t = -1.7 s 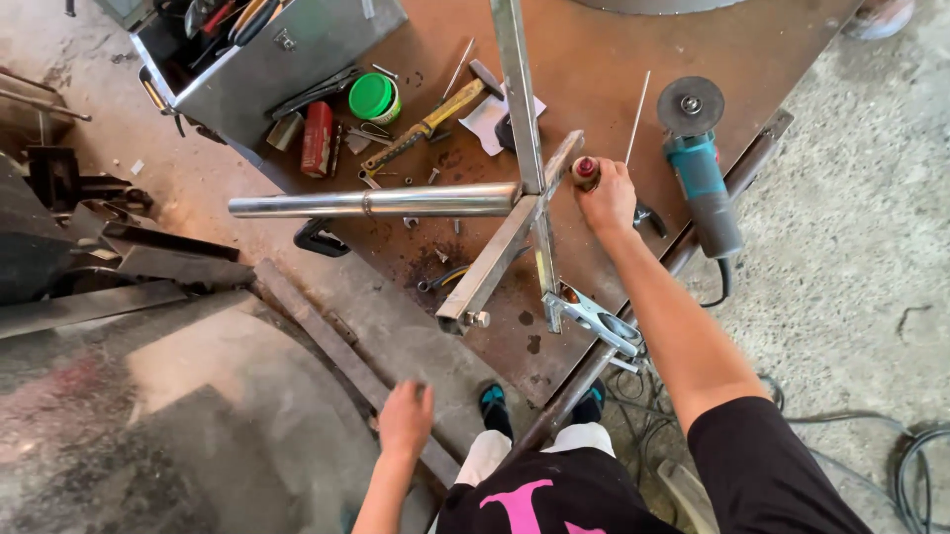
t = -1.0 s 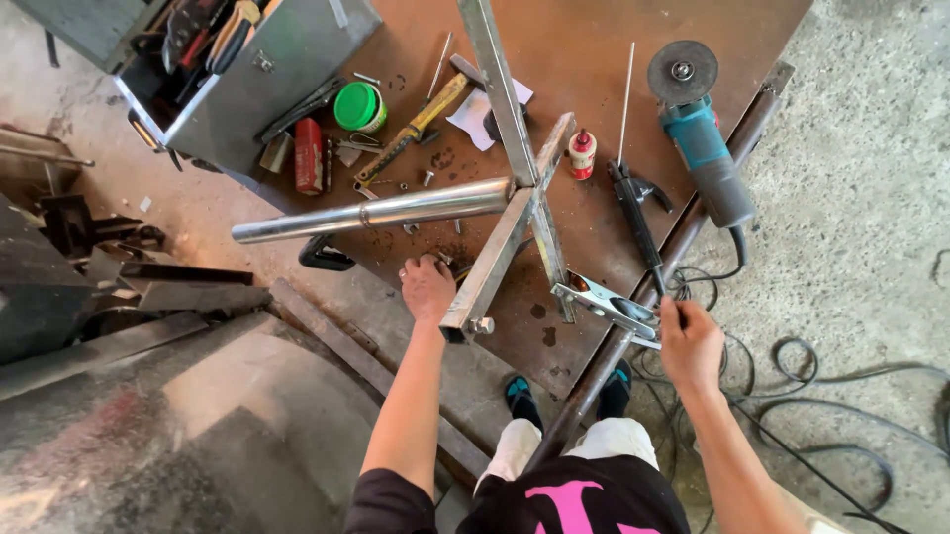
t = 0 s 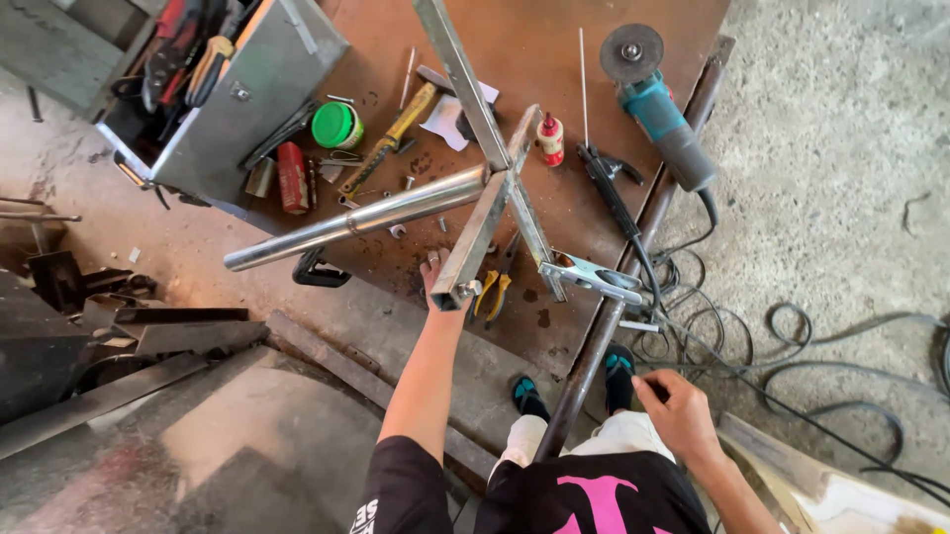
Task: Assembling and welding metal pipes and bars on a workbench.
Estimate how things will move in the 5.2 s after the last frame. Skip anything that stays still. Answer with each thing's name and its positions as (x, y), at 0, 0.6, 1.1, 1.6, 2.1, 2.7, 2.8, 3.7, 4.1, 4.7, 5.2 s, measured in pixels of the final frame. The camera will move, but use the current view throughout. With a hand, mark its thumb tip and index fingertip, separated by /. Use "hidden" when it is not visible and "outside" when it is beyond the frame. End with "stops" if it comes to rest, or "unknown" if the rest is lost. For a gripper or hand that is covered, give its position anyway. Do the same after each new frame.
large steel combination wrench: hidden (513, 390) (534, 292) (563, 404) (513, 386) (475, 374) (469, 375) (544, 235) (502, 336) (484, 356) (515, 293)
left hand: (463, 272)/(453, 260) (503, 389)/(498, 378) (509, 426)/(494, 411) (504, 424)/(515, 430) (505, 398)/(510, 388) (470, 410)/(464, 380) (460, 420)/(451, 388) (495, 405)/(491, 392) (497, 398)/(494, 387) (473, 410)/(472, 402) (466, 410)/(465, 404)
right hand: (637, 382)/(644, 381) (519, 409)/(493, 364) (534, 304)/(528, 287) (525, 398)/(520, 380) (541, 409)/(537, 382) (494, 374)/(477, 373) (487, 371)/(473, 376) (526, 248)/(525, 233) (505, 344)/(503, 349) (489, 364)/(478, 379) (504, 302)/(500, 296)

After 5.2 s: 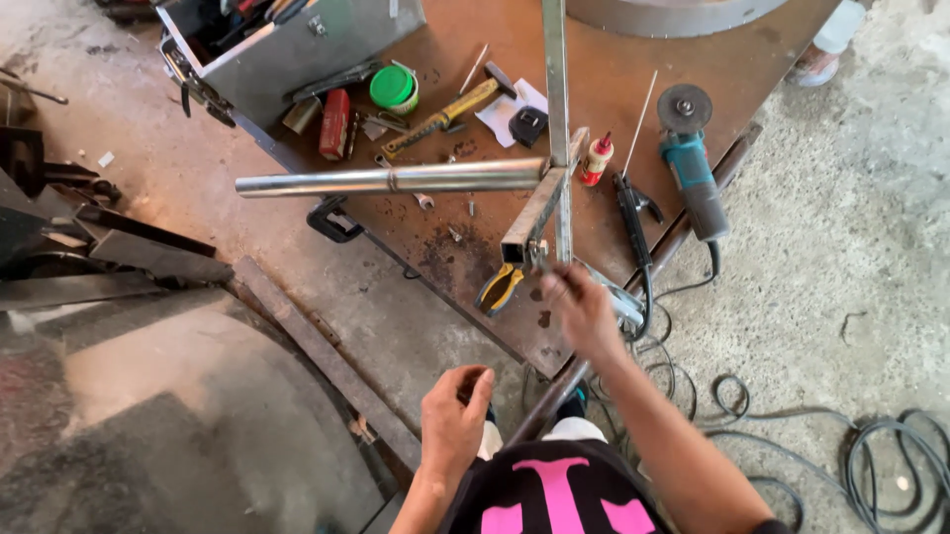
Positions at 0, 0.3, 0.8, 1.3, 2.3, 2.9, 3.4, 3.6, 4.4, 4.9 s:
large steel combination wrench: (557, 279) (572, 292) (585, 327) (561, 310) (560, 324) (570, 310) (568, 326) (572, 324) (564, 323) (565, 317)
silver hex bolt: (540, 248) (540, 248) (540, 248) (547, 250) (555, 237) (559, 246) (558, 237) stops
left hand: (489, 372)/(484, 369) (515, 370)/(506, 357) (554, 355)/(536, 371) (545, 334)/(539, 340) (526, 335)/(527, 345) (528, 330)/(524, 346) (523, 334)/(526, 361) (526, 339)/(538, 370) (523, 332)/(540, 359) (480, 258)/(466, 266)
right hand: (547, 283)/(539, 279) (574, 285)/(563, 286) (557, 366)/(558, 317) (565, 280)/(529, 304) (567, 271)/(554, 311) (575, 275)/(569, 322) (572, 268)/(566, 311) (572, 267)/(570, 312) stops

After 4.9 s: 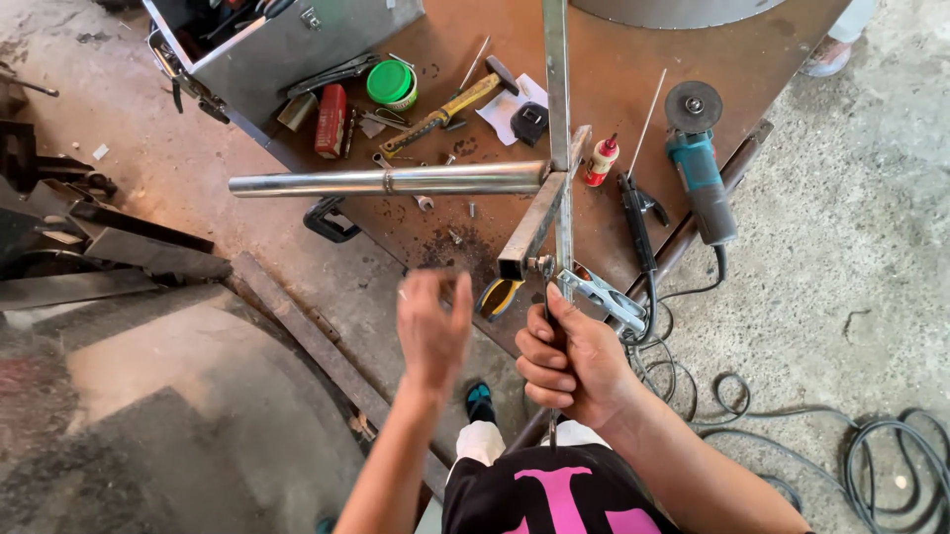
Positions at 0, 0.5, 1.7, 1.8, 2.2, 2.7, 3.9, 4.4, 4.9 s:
steel pipe with welded square-tube cross: (514, 177) (519, 176) (519, 187) (518, 188) (518, 189) (522, 185) (441, 201) (441, 201) (534, 199)
large steel combination wrench: (552, 344) (560, 347) (569, 294) (573, 287) (596, 289) (645, 337) (555, 289) (563, 286) (564, 332)
silver hex bolt: (542, 264) (549, 262) (547, 278) (545, 280) (536, 277) (536, 277) (512, 276) (517, 275) (516, 303)
left hand: (467, 276)/(454, 282) (484, 205)/(479, 160) (484, 210)/(479, 168) (484, 209)/(478, 167) (485, 211)/(479, 170) (487, 207)/(480, 165) (529, 333)/(538, 340) (487, 338)/(489, 367) (544, 215)/(537, 181)
right hand: (557, 285)/(553, 337) (564, 288)/(560, 338) (560, 294)/(555, 306) (564, 278)/(573, 281) (592, 287)/(574, 312) (610, 326)/(601, 320) (532, 268)/(539, 275) (543, 273)/(546, 275) (599, 307)/(553, 322)

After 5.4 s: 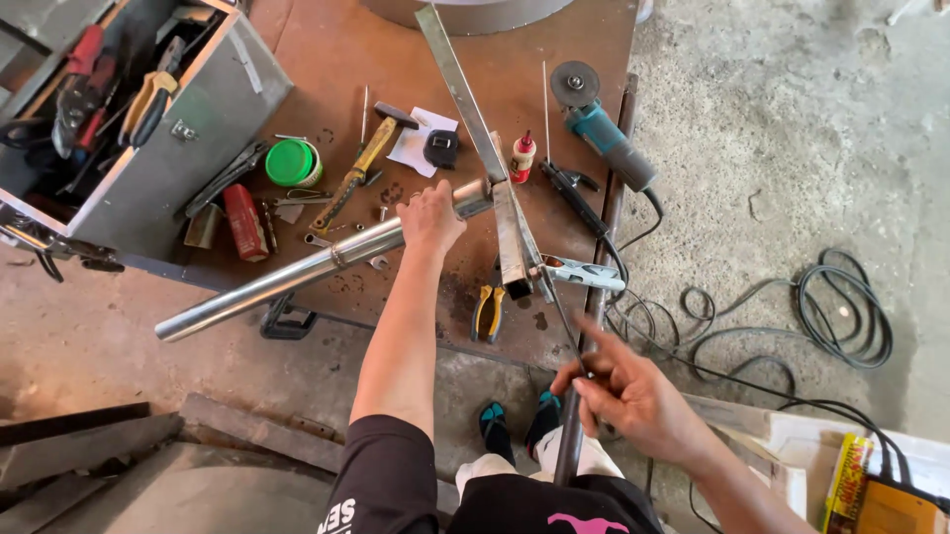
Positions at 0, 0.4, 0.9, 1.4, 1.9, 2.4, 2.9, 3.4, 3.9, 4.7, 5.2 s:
large steel combination wrench: (567, 326) (549, 289) (538, 242) (555, 281) (574, 323) (546, 232) (564, 307) (584, 310) (545, 256) (576, 345) (575, 299)
silver hex bolt: (542, 273) (522, 287) (549, 298) (553, 289) (556, 278) (559, 296) (547, 273) (565, 284) (556, 281) (561, 272) (558, 292)
right hand: (580, 388)/(565, 320) (536, 293)/(532, 274) (526, 208)/(537, 189) (518, 292)/(531, 288) (584, 382)/(589, 356) (544, 174)/(537, 160) (600, 378)/(599, 336) (596, 303)/(586, 290) (498, 129)/(485, 136) (614, 433)/(594, 410) (588, 296)/(575, 290)

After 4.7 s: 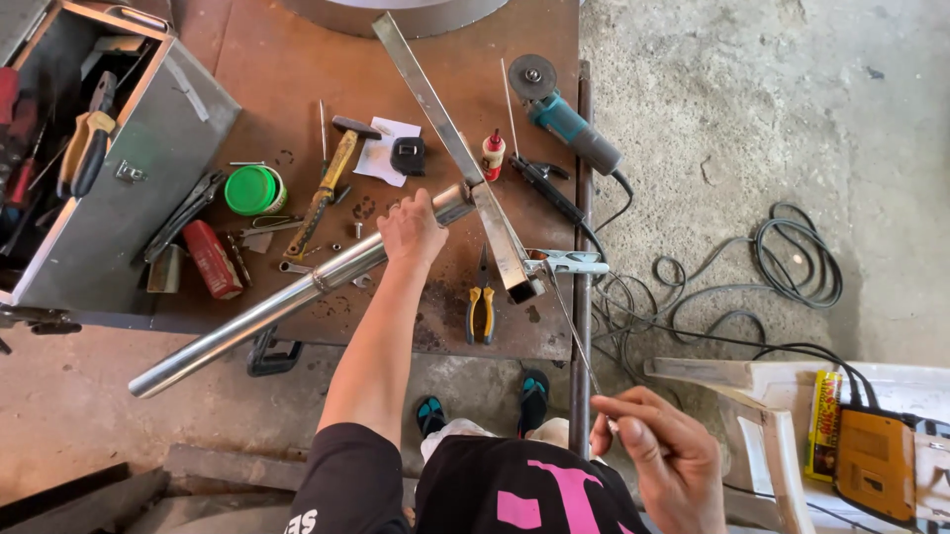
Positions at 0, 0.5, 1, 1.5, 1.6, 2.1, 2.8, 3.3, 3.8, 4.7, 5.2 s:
steel pipe with welded square-tube cross: (445, 206) (449, 200) (449, 205) (438, 216) (447, 204) (451, 198) (452, 201) (481, 198) stops
large steel combination wrench: (576, 341) (559, 287) (531, 224) (548, 258) (551, 265) (569, 301) (570, 167) (640, 384) (585, 342) (588, 317) (588, 317)
silver hex bolt: (543, 266) (538, 281) (535, 282) (538, 272) (539, 270) (542, 260) (543, 267) (456, 284) stops
left hand: (441, 232)/(425, 210) (442, 230)/(426, 210) (441, 227)/(426, 206) (443, 222)/(429, 207) (441, 228)/(428, 206) (445, 224)/(430, 203) (447, 228)/(429, 207) (488, 315)/(471, 314) (504, 311)/(489, 309) (483, 318)/(474, 317) (495, 328)/(482, 323)
right hand: (629, 424)/(605, 403) (571, 283)/(556, 278) (505, 143)/(498, 156) (458, 173)/(431, 150) (563, 246)/(525, 203) (598, 340)/(577, 332) (557, 82)/(542, 126) (688, 328)/(672, 344) (576, 346)/(583, 352) (732, 305)/(706, 312) unknown

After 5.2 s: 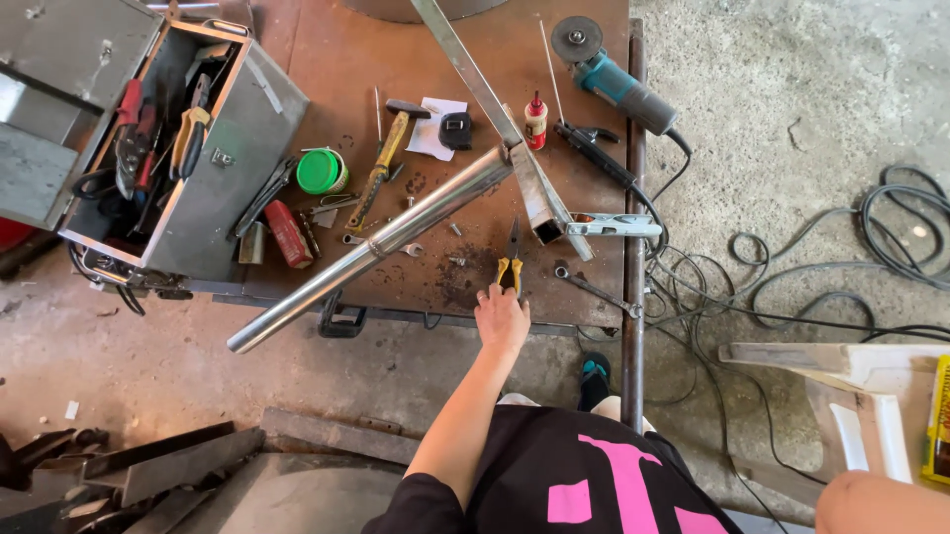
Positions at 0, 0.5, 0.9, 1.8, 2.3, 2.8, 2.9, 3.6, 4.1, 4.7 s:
steel pipe with welded square-tube cross: (485, 171) (485, 171) (485, 171) (513, 160) (512, 170) (513, 171) (514, 171) (488, 180) (488, 184) (427, 151)
yellow-handled needle-nose pliers: (511, 267) (529, 261) stops
silver welding ground clamp: (615, 225) (615, 225) (615, 225) (615, 225) (615, 225) (615, 225) (615, 225) (616, 218) (638, 220) (676, 229)
left hand: (525, 305)/(513, 300) (513, 309)/(505, 294) (489, 306)/(482, 298) (470, 228)/(444, 200) (479, 229)/(458, 197) (481, 225)/(460, 195) (479, 226)/(458, 196) (459, 224)/(437, 203) (456, 226)/(443, 207) (403, 227)/(393, 184)

